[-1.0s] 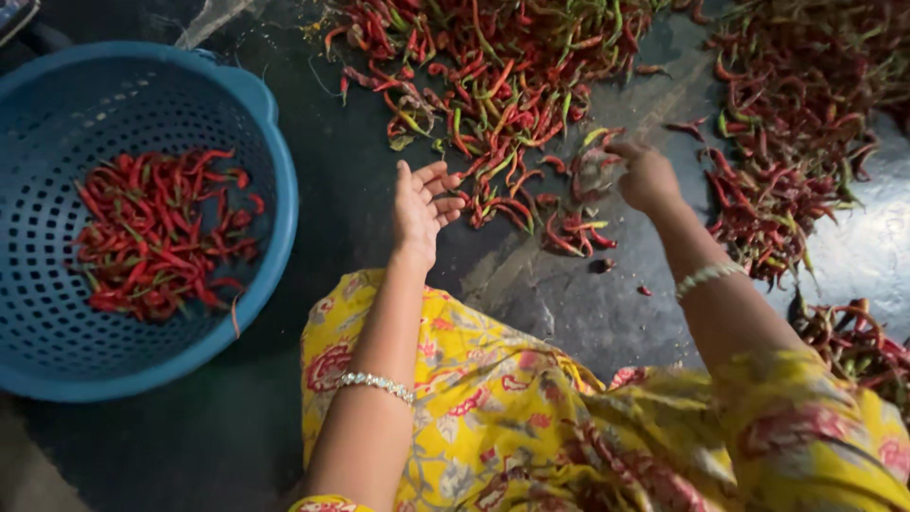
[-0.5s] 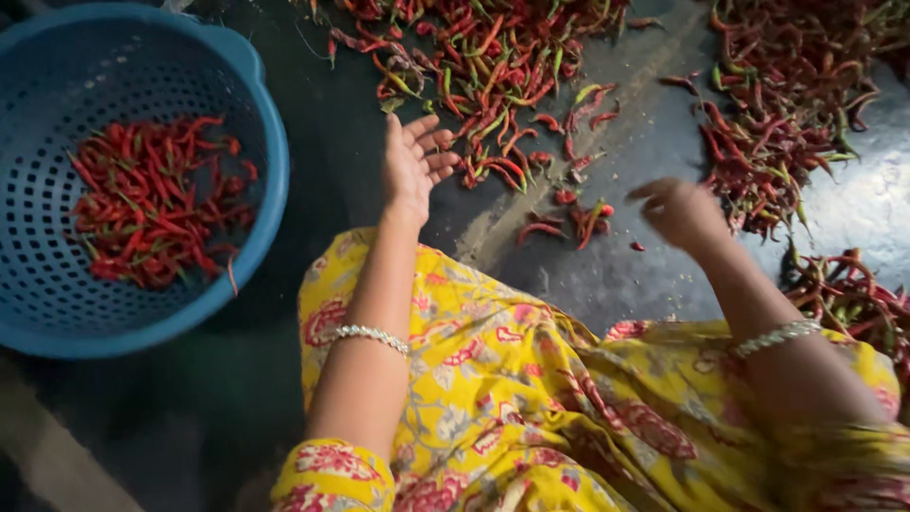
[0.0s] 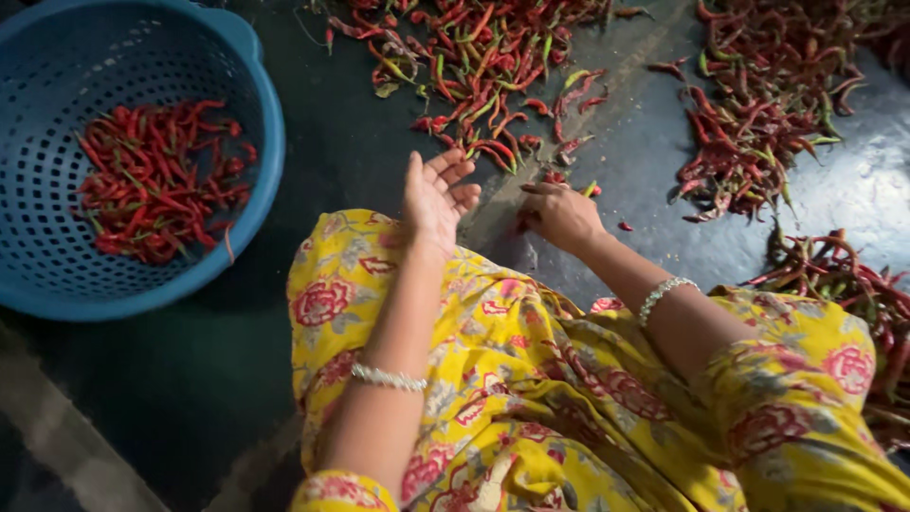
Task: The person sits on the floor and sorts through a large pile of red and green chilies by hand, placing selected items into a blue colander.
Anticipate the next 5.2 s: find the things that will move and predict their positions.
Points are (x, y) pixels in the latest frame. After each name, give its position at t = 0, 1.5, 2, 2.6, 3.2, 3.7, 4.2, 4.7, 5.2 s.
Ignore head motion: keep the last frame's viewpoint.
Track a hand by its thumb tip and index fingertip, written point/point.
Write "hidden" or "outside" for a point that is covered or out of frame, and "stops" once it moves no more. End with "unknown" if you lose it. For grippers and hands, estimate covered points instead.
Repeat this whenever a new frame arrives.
red chili: hidden hidden (535, 173) (504, 155) (518, 170) (520, 166) (512, 161) (420, 99) hidden
yellow-green and orange chili: hidden (606, 151) (590, 145) (585, 158) (550, 149) (537, 149) (630, 139) (664, 130) (602, 117)
left hand: (412, 157)/(456, 156) (422, 135)/(463, 137) (534, 184)/(543, 172) (505, 161)/(515, 154) (514, 163)/(524, 158) (510, 160)/(524, 152) (496, 148)/(512, 127) (368, 98)/(381, 76) (335, 134)/(369, 88)
right hand: (530, 221)/(523, 210) (590, 153)/(584, 150) (572, 147)/(557, 145) (631, 149)/(579, 124) (558, 167)/(553, 130) (546, 168)/(549, 129) (647, 147)/(632, 137) (700, 139)/(675, 133) (624, 132)/(606, 117)

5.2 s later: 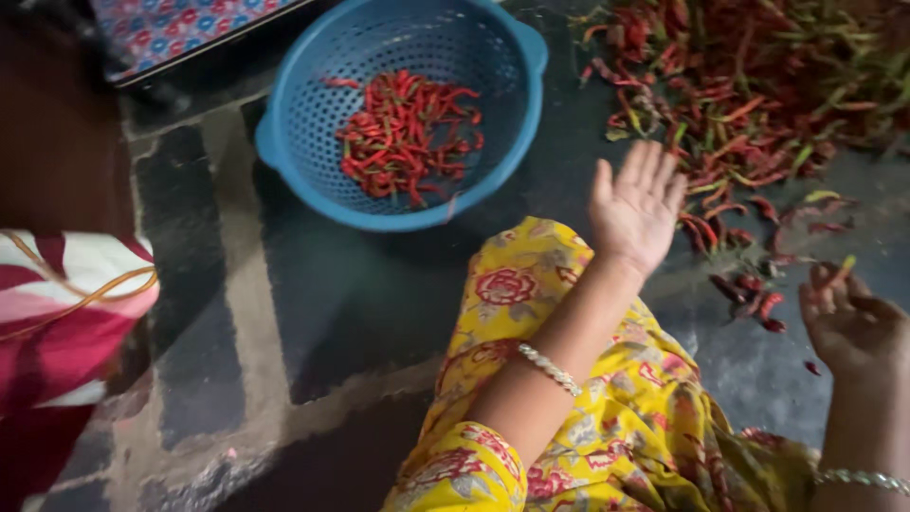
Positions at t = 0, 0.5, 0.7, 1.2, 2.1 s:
yellow-green and orange chili: (843, 269) (857, 302) (855, 290) hidden hidden
left hand: (597, 168)/(643, 145) (646, 190)/(701, 189) (657, 182)/(714, 186) (656, 182)/(713, 186) (630, 179)/(684, 181)
right hand: (863, 294)/(848, 270) (865, 314)/(858, 312) (858, 316)/(853, 293) outside (895, 339)/outside

